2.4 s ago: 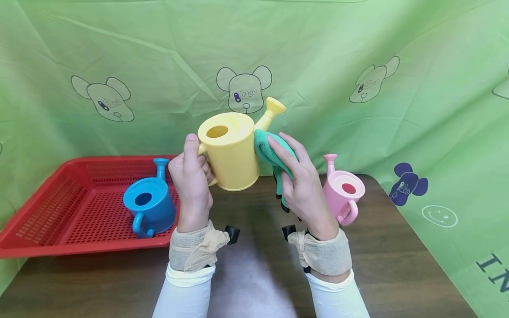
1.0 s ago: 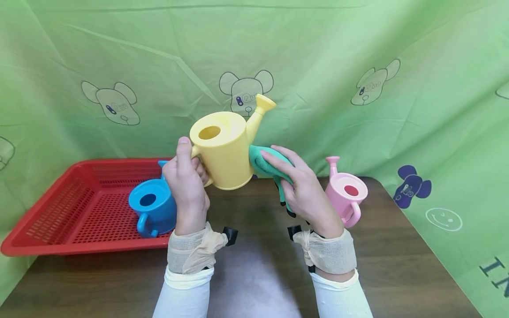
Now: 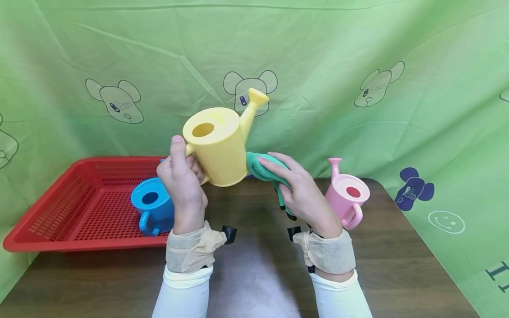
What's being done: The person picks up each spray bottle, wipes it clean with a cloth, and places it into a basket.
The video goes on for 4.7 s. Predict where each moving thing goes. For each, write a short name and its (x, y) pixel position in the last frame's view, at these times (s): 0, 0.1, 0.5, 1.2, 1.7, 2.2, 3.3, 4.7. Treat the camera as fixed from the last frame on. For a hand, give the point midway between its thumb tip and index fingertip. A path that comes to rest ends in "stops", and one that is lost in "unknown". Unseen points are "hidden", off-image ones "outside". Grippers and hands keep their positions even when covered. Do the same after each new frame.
yellow watering can: (219, 147) (218, 147) (214, 146) (218, 148) (223, 149) (227, 153) (232, 156) (231, 155)
left hand: (187, 155) (186, 155) (185, 155) (191, 154) (197, 153) (203, 154) (209, 155) (211, 154)

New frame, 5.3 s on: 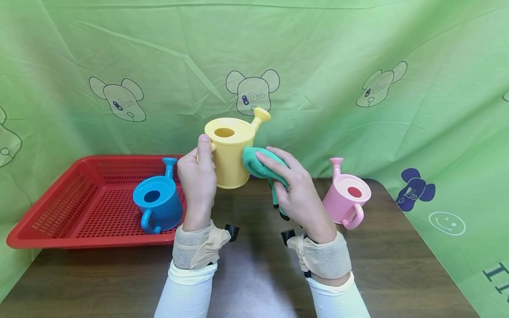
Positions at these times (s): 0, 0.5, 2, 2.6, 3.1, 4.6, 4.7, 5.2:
yellow watering can: (231, 153) (227, 150) (223, 148) (220, 146) (220, 146) (233, 153) stops
green cleaning cloth: (264, 164) (260, 166) (252, 176) (248, 178) (247, 181) (265, 159) (263, 160) (258, 165)
left hand: (213, 153) (210, 151) (205, 151) (201, 151) (200, 152) (222, 152) stops
right hand: (272, 165) (269, 168) (263, 178) (261, 182) (259, 184) (275, 160) (274, 162) (270, 167)

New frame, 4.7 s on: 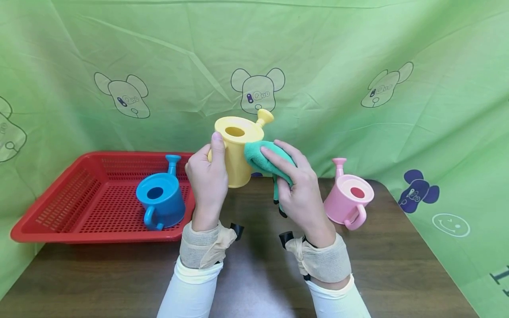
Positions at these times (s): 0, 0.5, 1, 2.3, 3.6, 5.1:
yellow watering can: (237, 151) (235, 150) (233, 149) (233, 147) (230, 141) (231, 148)
green cleaning cloth: (267, 159) (262, 163) (260, 165) (252, 174) (246, 181) (283, 154)
left hand: (227, 150) (227, 149) (227, 150) (224, 149) (221, 148) (205, 151)
right hand: (278, 161) (274, 166) (271, 168) (264, 178) (257, 184) (293, 151)

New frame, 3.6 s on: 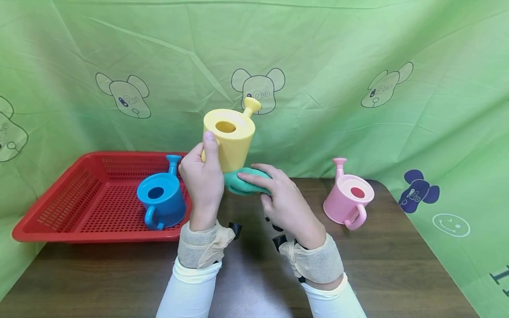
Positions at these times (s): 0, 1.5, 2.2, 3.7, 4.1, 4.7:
yellow watering can: (231, 141) (231, 148) (235, 154) (228, 144) (228, 146) (232, 151)
green cleaning cloth: (247, 181) (283, 154) (295, 150) (276, 160) (280, 161) (282, 164)
left hand: (221, 148) (206, 151) (198, 152) (190, 152) stops
right hand: (258, 184) (293, 151) (307, 144) (285, 157) (288, 157) (289, 156)

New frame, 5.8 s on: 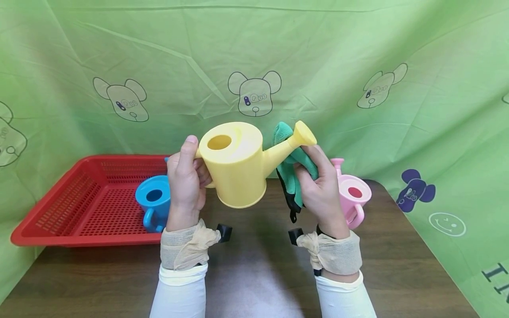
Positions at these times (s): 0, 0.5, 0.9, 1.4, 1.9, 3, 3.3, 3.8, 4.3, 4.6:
yellow watering can: (235, 164) (229, 158) (221, 152) (231, 154) (246, 157) (235, 164) (228, 159) (228, 154) (235, 154) (241, 156)
green cleaning cloth: (291, 162) (299, 159) (306, 150) (306, 149) (306, 150) (313, 149) (313, 149) (281, 157) stops
left hand: (197, 156) (191, 155) (188, 154) (205, 157) (224, 160) (201, 164) (195, 161) (207, 159) (221, 162) (229, 167)
right hand: (302, 152) (309, 146) (317, 142) (319, 145) (321, 144) (326, 144) (324, 145) (293, 156) stops

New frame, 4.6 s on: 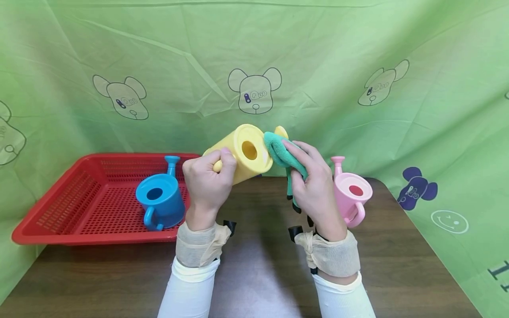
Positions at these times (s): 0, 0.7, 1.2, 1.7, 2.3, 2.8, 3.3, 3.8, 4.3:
yellow watering can: (242, 154) (253, 169) (253, 168) (248, 165) (241, 158) (216, 146) (219, 140) (209, 134) (216, 135)
green cleaning cloth: (285, 155) (286, 155) (276, 158) (276, 166) (283, 169) (290, 158) (287, 150) (256, 163) (260, 158)
left hand: (230, 164) (249, 173) (246, 169) (242, 167) (227, 160) (188, 151) (186, 150) (190, 155) (198, 157)
right hand: (296, 153) (298, 154) (287, 160) (288, 168) (296, 170) (303, 158) (298, 151) (267, 167) (270, 161)

